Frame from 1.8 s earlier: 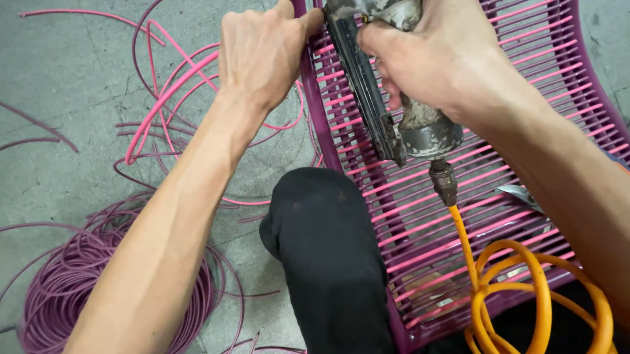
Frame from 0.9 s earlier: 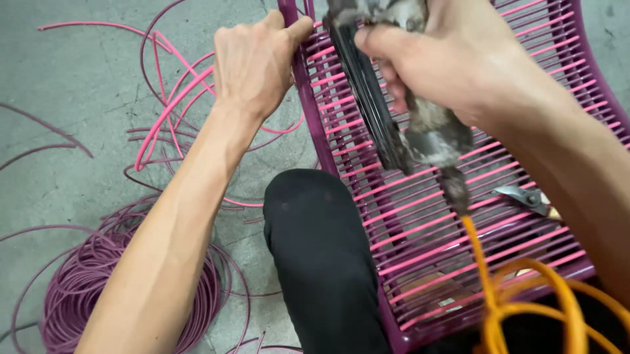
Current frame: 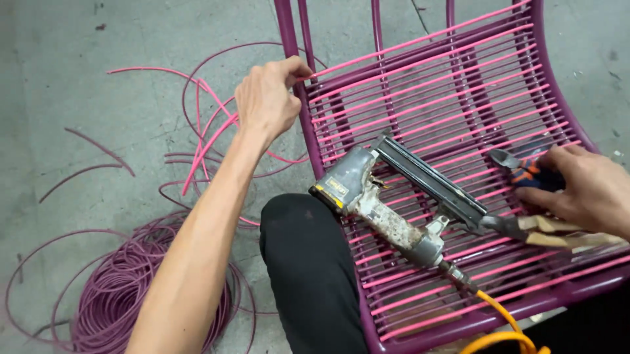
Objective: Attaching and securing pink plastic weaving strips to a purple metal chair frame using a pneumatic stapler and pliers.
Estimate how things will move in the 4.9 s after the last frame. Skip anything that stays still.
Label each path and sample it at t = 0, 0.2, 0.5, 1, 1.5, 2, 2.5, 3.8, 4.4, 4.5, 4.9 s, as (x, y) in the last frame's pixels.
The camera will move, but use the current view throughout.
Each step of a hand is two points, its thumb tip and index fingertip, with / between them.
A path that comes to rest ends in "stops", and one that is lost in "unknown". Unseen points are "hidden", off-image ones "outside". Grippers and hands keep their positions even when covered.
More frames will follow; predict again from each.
blue and orange cutting pliers: (527, 172) (485, 106) (340, 136) (337, 120) (421, 125) (489, 173) (522, 100) stops
purple metal chair frame: (443, 148) (443, 148) (443, 148) (443, 148) (443, 148) (443, 148) (438, 144) (454, 104) (453, 98) (453, 97) (484, 95)
long pink plastic strip: (212, 138) (215, 142) (216, 139) (223, 139) (219, 147) (221, 145) (223, 146) (261, 159) (259, 160) stops
left hand: (291, 90)/(308, 70) (290, 83)/(307, 72) (291, 84)/(303, 77) (295, 84)/(307, 77) (297, 87)/(298, 87) (310, 90)/(289, 93) (307, 90)/(288, 90) (346, 134)/(329, 145) (341, 128)/(332, 137) (340, 128)/(330, 137) (339, 128)/(326, 137)
right hand: (516, 192)/(540, 165) (468, 124)/(466, 122) (340, 118)/(325, 133) (323, 111)/(322, 117) (418, 146)/(433, 122) (484, 202)/(503, 164) (561, 149)/(552, 162) (544, 43)/(542, 40) (543, 41)/(534, 36) (542, 41)/(535, 36) (530, 128)/(513, 103)

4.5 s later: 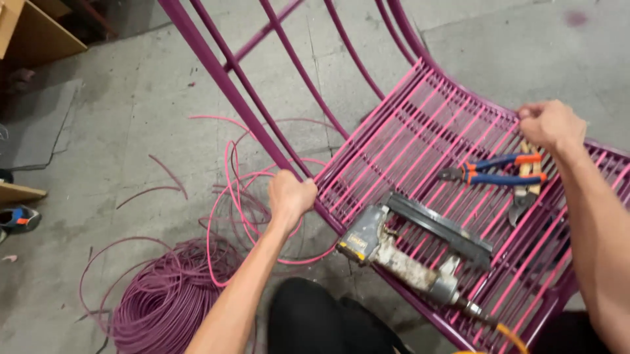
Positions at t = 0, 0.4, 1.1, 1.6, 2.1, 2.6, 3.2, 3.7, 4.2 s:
gray pneumatic stapler with orange hose: (402, 252) (402, 252) (413, 228) (408, 229) (388, 204) (388, 204) (388, 204) (377, 199) (379, 185)
purple metal chair frame: (418, 162) (420, 163) (429, 169) (428, 153) (406, 146) stops
long pink plastic strip: (236, 200) (235, 199) (235, 205) (229, 196) (229, 177) (236, 173) (237, 183) (235, 185) (230, 188)
left hand: (308, 181)/(302, 188) (308, 181)/(299, 188) (308, 184)/(307, 192) (313, 177)/(304, 181) (302, 173)/(286, 168) (301, 199)/(310, 172) (300, 196)/(310, 176) (298, 189)/(306, 173) (300, 190)/(311, 174)
right hand: (524, 116)/(521, 110) (483, 197)/(465, 172) (422, 262)/(414, 215) (408, 261)/(401, 226) (317, 173)/(323, 158) (320, 178)/(326, 165) (360, 250)/(374, 180) (362, 208)/(376, 186) (370, 183)/(365, 179)

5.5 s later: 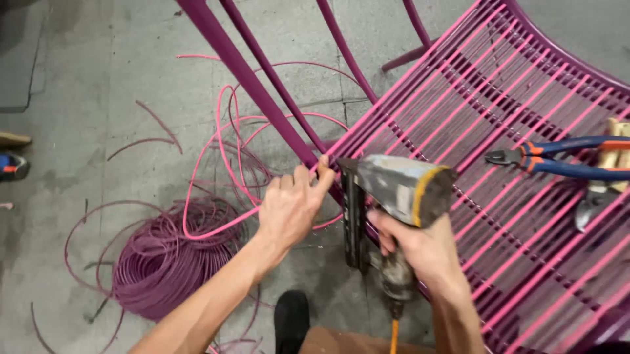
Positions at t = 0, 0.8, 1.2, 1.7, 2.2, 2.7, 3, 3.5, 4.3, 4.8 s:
gray pneumatic stapler with orange hose: (394, 214) (387, 203) (379, 199) (384, 199) (375, 200) (370, 200) (371, 199) (369, 200) (383, 208) (427, 217)
purple metal chair frame: (472, 118) (472, 118) (472, 118) (472, 118) (472, 118) (472, 118) (472, 118) (472, 118) (472, 118) (458, 125)
long pink plastic strip: (226, 167) (227, 172) (225, 172) (223, 170) (221, 171) (217, 171) (218, 171) (219, 170) (231, 169) (234, 178)
left hand: (312, 185)/(326, 160) (310, 177)/(320, 156) (311, 178)/(320, 155) (311, 177)/(319, 156) (312, 177)/(320, 157) (311, 178)/(318, 159) (312, 179)/(318, 160) (313, 178)/(319, 160) (313, 188)/(317, 156) (324, 162)/(294, 156)
right hand: (372, 218)/(380, 218) (366, 201)/(365, 192) (360, 199)/(359, 191) (367, 199)/(366, 189) (356, 200)/(356, 191) (356, 200)/(354, 190) (356, 200)/(353, 190) (355, 200)/(354, 190) (369, 210)/(366, 192) (411, 203)/(402, 201)

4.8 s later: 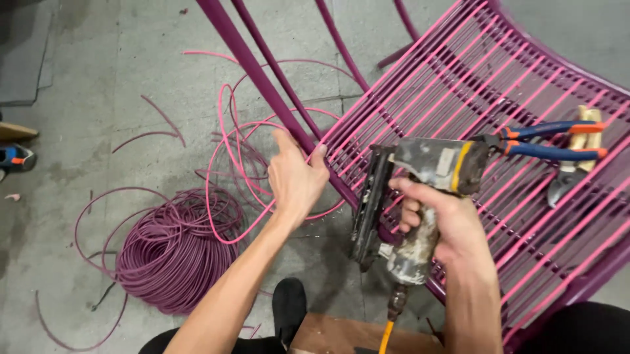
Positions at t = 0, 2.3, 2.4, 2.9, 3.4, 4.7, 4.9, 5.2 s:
cream-handled shears: (579, 152) (579, 152) (579, 152) (579, 152) (579, 152) (329, 182) (306, 169) (298, 161)
purple metal chair frame: (453, 113) (465, 112) (462, 106) (420, 122) (413, 134) (421, 130) stops
long pink plastic strip: (234, 162) (257, 165) (255, 163) (241, 166) (230, 148) (214, 156) (209, 155) (207, 150)
left hand: (321, 149)/(292, 142) (320, 130)/(281, 126) (320, 127)/(281, 124) (304, 106)/(264, 92) (296, 98)/(261, 80) (284, 111)/(281, 104) (284, 112)/(279, 108) (283, 114)/(280, 111)

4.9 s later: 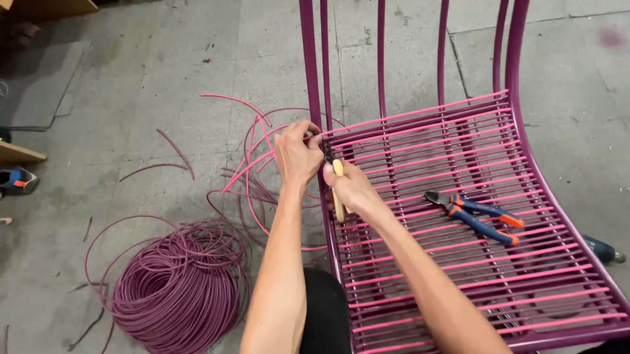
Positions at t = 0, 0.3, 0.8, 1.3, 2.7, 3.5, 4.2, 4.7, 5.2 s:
cream-handled shears: (338, 179) (333, 171) (337, 167) (334, 167) (371, 235) stops
purple metal chair frame: (428, 167) (428, 167) (428, 167) (428, 167) (429, 170) (411, 167) (405, 182) (401, 185) (404, 179)
long pink plastic strip: (251, 162) (250, 158) (253, 158) (253, 158) (269, 164) (268, 163) (267, 175) (262, 174) (275, 159)
left hand: (319, 137)/(316, 133) (318, 138)/(316, 135) (321, 140)/(319, 138) (323, 139)/(319, 137) (320, 138)/(309, 133) (315, 134)/(311, 135) (313, 132)/(305, 131) (309, 137)/(299, 130) (367, 131)/(362, 131)
right hand: (326, 166)/(326, 175) (323, 160)/(322, 170) (325, 156)/(324, 169) (322, 163)/(324, 170) (386, 207)/(399, 208) (432, 135)/(432, 118) (431, 138)/(433, 125) (425, 145)/(428, 131) (426, 141)/(424, 124)

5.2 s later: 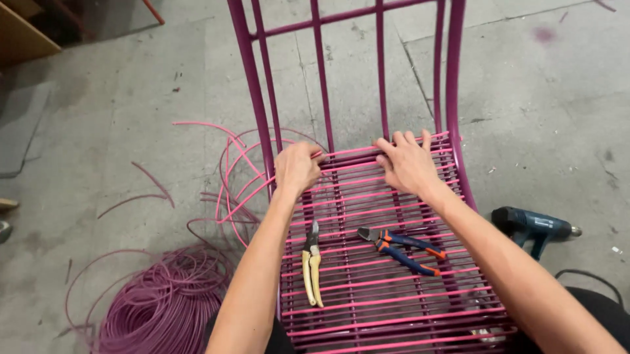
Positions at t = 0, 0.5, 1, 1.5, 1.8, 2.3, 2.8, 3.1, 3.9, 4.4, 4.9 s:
long pink plastic strip: (236, 192) (240, 189) (251, 184) (252, 185) (243, 184) stops
left hand: (324, 156)/(320, 155) (319, 161)/(318, 156) (332, 167)/(337, 161) (338, 165)/(342, 161) (344, 169)/(340, 165) (345, 175)/(341, 168) (346, 178)/(341, 171) (345, 178)/(340, 171) (344, 177)/(340, 169) (343, 178)/(339, 169) (337, 164)/(339, 155)
right hand: (381, 159)/(378, 143) (381, 175)/(376, 135) (389, 171)/(374, 135) (407, 180)/(387, 141) (408, 182)/(384, 139) (407, 185)/(388, 143) (409, 191)/(386, 145) (409, 192)/(387, 145) (407, 194)/(386, 145) (406, 195)/(385, 145) (387, 188)/(359, 149)

